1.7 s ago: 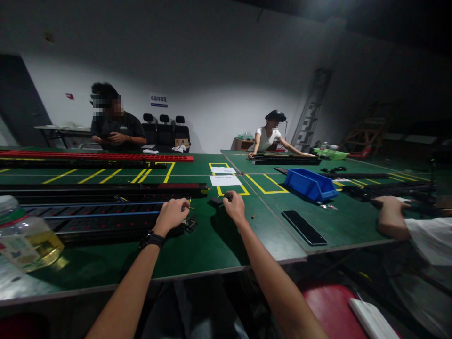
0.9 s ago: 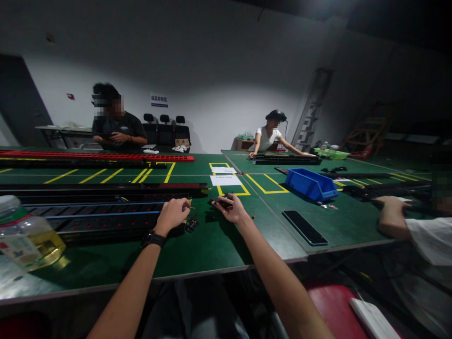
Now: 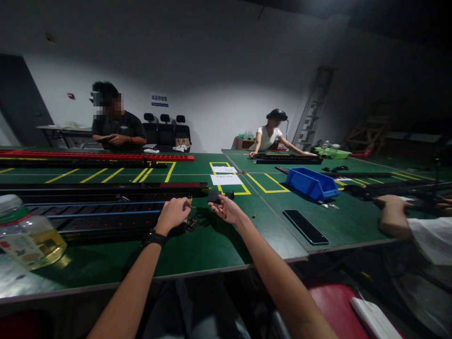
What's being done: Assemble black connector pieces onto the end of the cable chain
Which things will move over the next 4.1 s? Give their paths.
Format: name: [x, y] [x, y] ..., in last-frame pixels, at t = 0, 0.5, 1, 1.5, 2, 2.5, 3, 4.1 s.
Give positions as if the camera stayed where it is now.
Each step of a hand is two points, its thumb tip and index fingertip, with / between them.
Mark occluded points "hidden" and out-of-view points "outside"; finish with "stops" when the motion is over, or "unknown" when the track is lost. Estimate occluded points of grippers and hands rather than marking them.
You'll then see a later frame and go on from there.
black rectangular connector block: [213, 197] [202, 211] [198, 213] stops
right hand: [218, 196]/[213, 199] [205, 207]/[209, 215] [200, 212]/[197, 211] [202, 215]/[198, 213] [205, 215]/[198, 214] stops

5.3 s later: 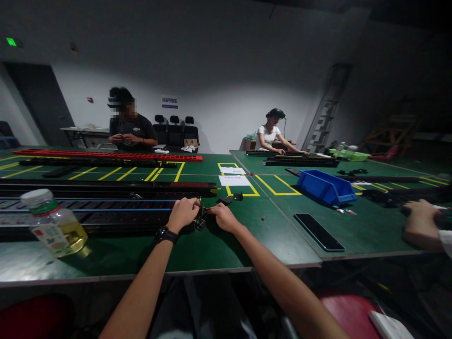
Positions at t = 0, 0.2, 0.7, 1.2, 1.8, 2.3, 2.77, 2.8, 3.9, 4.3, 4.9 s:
black rectangular connector block: [206, 214] [207, 214] [207, 214] [214, 211] [225, 201] stops
small yellow wire connector: hidden hidden hidden hidden hidden [243, 210] [220, 206] [220, 207] [214, 212] stops
left hand: [196, 206]/[200, 207] [196, 205]/[199, 207] [194, 204]/[198, 205] [189, 201]/[193, 206] [189, 204]/[193, 209] [190, 204]/[193, 209] [189, 204]/[193, 210] [189, 204]/[193, 210] [209, 214]/[210, 214] [207, 212]/[208, 213] [206, 210]/[208, 211]
right hand: [216, 214]/[204, 214] [215, 215]/[203, 215] [216, 216]/[203, 215] [217, 212]/[212, 210] [233, 202]/[232, 198] [252, 196]/[249, 194] [228, 205]/[224, 202] [226, 206]/[221, 202] [212, 212]/[213, 214] [216, 201]/[216, 207] [217, 200]/[219, 206]

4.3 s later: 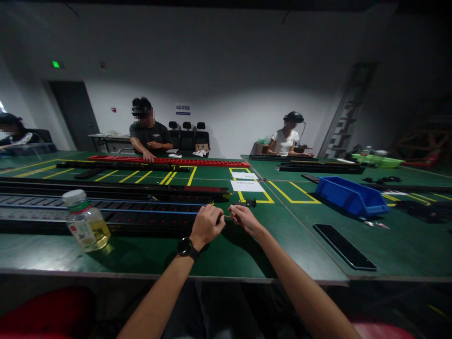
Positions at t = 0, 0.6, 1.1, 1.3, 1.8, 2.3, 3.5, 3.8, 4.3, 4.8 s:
left hand: [221, 217]/[222, 218] [220, 215]/[222, 215] [209, 197]/[208, 197] [210, 199]/[209, 198] [210, 199]/[209, 199] [213, 199]/[209, 201] [214, 198]/[211, 201] [213, 199]/[211, 200] [213, 200]/[211, 201] [213, 199]/[214, 199]

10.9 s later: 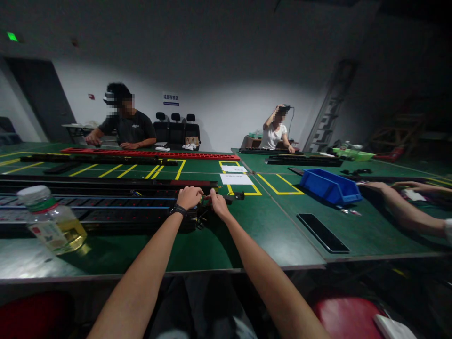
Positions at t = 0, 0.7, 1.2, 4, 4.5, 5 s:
black rectangular connector block: [207, 200] [223, 199] hidden hidden hidden hidden
left hand: [199, 193]/[203, 195] [197, 193]/[203, 195] [198, 193]/[202, 195] [196, 192]/[200, 194] [197, 191]/[199, 192] [213, 206]/[217, 201]
right hand: [212, 188]/[204, 199] [230, 194]/[231, 191] [217, 196]/[215, 191] unknown

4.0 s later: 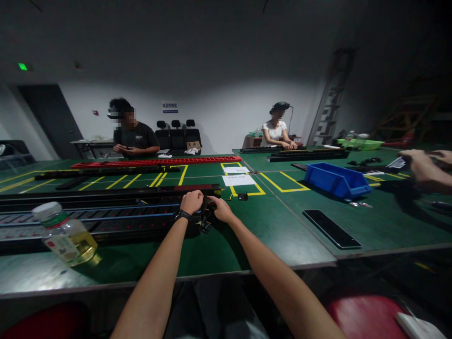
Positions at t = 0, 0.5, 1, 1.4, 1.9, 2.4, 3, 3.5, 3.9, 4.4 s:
small yellow wire connector: hidden [212, 199] [215, 199] [217, 199] [217, 199] [216, 198] [217, 199] [216, 200] [218, 201] [232, 196]
left hand: [200, 196]/[204, 198] [200, 195]/[203, 196] [216, 209]/[220, 204] [234, 285]/[237, 252] [235, 280]/[238, 253] [223, 271]/[237, 254] [223, 274]/[226, 250] [211, 278]/[215, 254] [209, 280]/[215, 255] [208, 281]/[215, 258]

